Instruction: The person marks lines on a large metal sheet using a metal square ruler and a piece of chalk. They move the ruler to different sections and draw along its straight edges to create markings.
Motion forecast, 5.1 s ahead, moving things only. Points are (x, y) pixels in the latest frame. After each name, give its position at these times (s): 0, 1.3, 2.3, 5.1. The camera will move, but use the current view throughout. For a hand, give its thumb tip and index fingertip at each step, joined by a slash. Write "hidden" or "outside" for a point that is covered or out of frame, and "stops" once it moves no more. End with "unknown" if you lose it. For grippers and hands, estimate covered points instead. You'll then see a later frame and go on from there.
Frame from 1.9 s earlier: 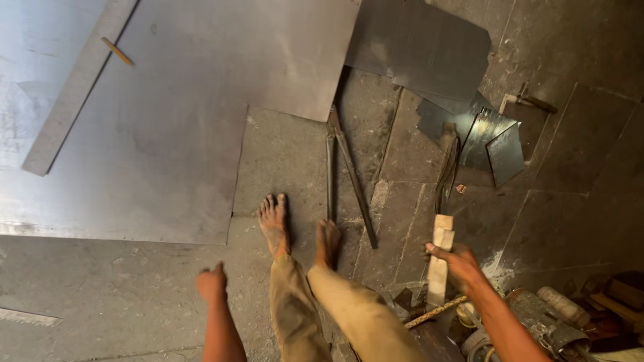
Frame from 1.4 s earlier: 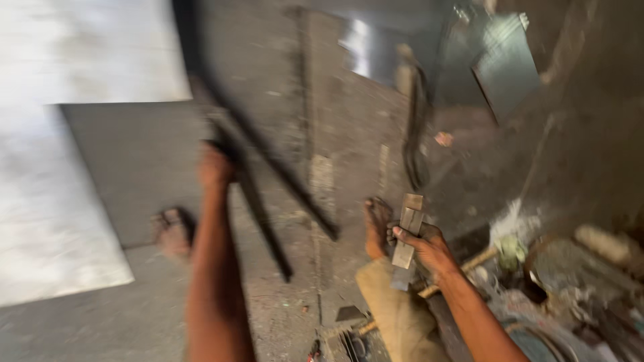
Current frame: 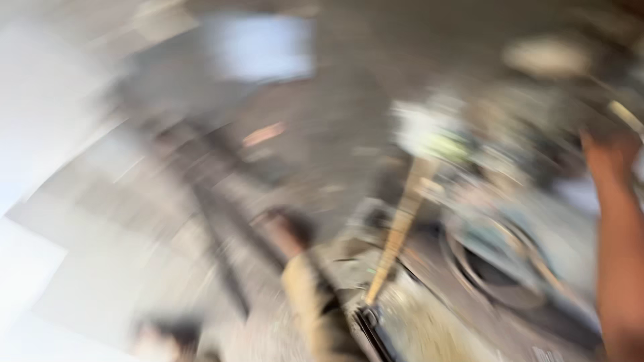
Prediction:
large metal sheet: (35, 131) (108, 358) (121, 251) outside
left hand: (182, 330)/(181, 331) outside (174, 306)/(192, 303) outside
right hand: (597, 108)/(606, 111) outside (4, 117)/(6, 76) outside

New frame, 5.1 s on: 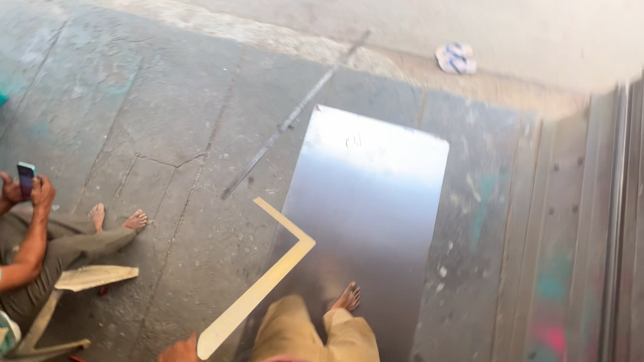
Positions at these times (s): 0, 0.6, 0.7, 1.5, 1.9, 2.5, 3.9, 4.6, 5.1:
metal square ruler: (257, 292) (309, 206) (315, 193) (316, 150) stops
yellow marking chalk: hidden (431, 135) (421, 121) (339, 101) (328, 102) (342, 102) (351, 118) (333, 114) (337, 112)
left hand: (207, 347)/(199, 330) (320, 236)/(306, 250) (327, 219)/(313, 235) (315, 158)/(301, 165) (318, 169)/(305, 172) stops
right hand: (400, 336)/(405, 334) (426, 136)/(423, 137) (417, 122)/(415, 124) (337, 106)/(336, 104) (328, 104)/(325, 102) (341, 104)/(339, 104) (351, 117)/(349, 118) (337, 113)/(334, 114) (340, 111)/(337, 109)

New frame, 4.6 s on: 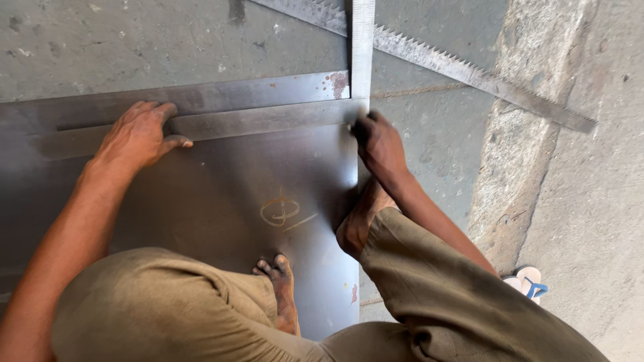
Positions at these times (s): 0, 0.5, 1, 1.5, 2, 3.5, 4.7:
metal square ruler: (241, 123) (249, 120) (248, 122) (249, 120) (250, 119) (222, 121) (214, 121)
yellow marking chalk: (352, 128) (359, 137) (343, 129) (345, 123) (344, 125) (373, 127) (291, 131)
left hand: (190, 147)/(170, 109) (195, 146)/(174, 108) (199, 148)/(175, 111) (199, 145)/(177, 110) (199, 144)/(177, 107) (162, 148)/(134, 112) (165, 148)/(138, 117)
right hand: (357, 139)/(353, 129) (363, 145)/(366, 135) (347, 135)/(346, 126) (349, 133)/(351, 133) (347, 129)/(350, 125) (373, 129)/(374, 121) (297, 137)/(295, 129)

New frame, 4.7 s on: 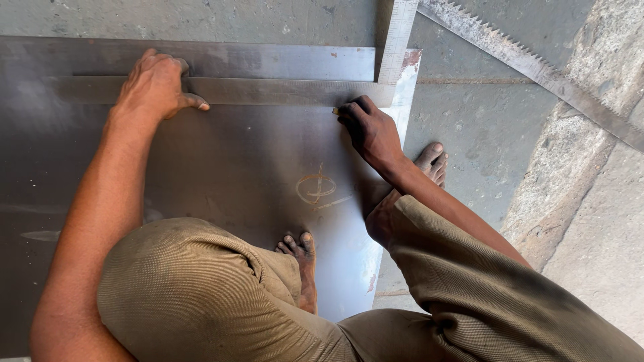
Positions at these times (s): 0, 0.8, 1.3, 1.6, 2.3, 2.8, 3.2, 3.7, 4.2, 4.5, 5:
yellow marking chalk: (337, 112) (338, 110) (340, 110) (339, 108) (341, 107) (344, 165) (338, 117) (327, 105) (332, 130) (328, 103) (331, 147)
left hand: (206, 112)/(183, 77) (208, 111)/(184, 76) (209, 112)/(186, 76) (209, 110)/(186, 75) (209, 107)/(188, 71) (209, 108)/(187, 70) (209, 106)/(188, 68) (210, 106)/(188, 67) (212, 105)/(188, 69) (212, 103)/(188, 69) (212, 104)/(189, 64)
right hand: (343, 119)/(342, 110) (349, 121)/(344, 109) (348, 118)/(346, 111) (348, 116)/(345, 108) (347, 115)/(345, 108) (347, 156)/(349, 151) (345, 124)/(342, 116) (334, 113)/(333, 106) (341, 135)/(338, 129) (334, 110)/(333, 103) (340, 154)/(330, 143)

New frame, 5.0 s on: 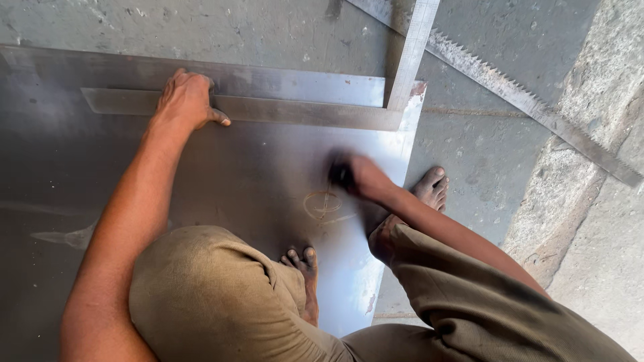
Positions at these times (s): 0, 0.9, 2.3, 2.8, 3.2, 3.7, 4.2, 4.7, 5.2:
yellow marking chalk: (337, 173) (331, 131) hidden hidden hidden (334, 150) (338, 144) (337, 136) (355, 102)
right hand: (345, 180)/(337, 169) (340, 140)/(340, 134) (427, 130)/(428, 106) (417, 141)/(405, 126) (462, 130)/(457, 109) (346, 173)/(336, 147) (348, 159)/(342, 143) (341, 143)/(343, 135) (353, 111)/(357, 101)

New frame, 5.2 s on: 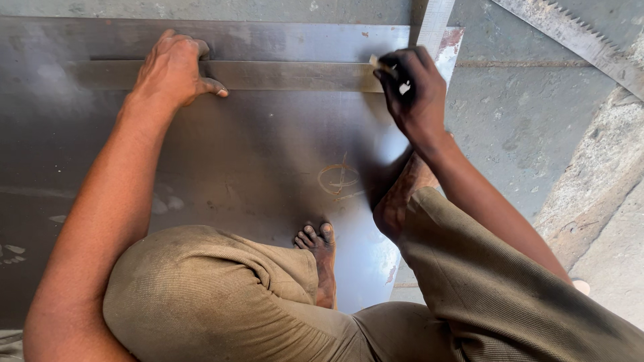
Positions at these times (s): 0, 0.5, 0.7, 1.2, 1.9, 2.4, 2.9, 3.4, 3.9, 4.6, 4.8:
yellow marking chalk: (377, 63) (358, 96) (354, 100) (339, 96) (341, 98) (340, 95) (348, 112) (326, 96) (325, 93) (337, 164) (330, 100)
right hand: (374, 75)/(379, 63) (364, 106)/(364, 91) (359, 110)/(360, 97) (343, 104)/(345, 95) (353, 115)/(352, 103) (349, 119)/(351, 113) (357, 120)/(356, 111) (334, 106)/(335, 98) (335, 102)/(336, 94) (338, 158)/(333, 147) (340, 115)/(339, 104)

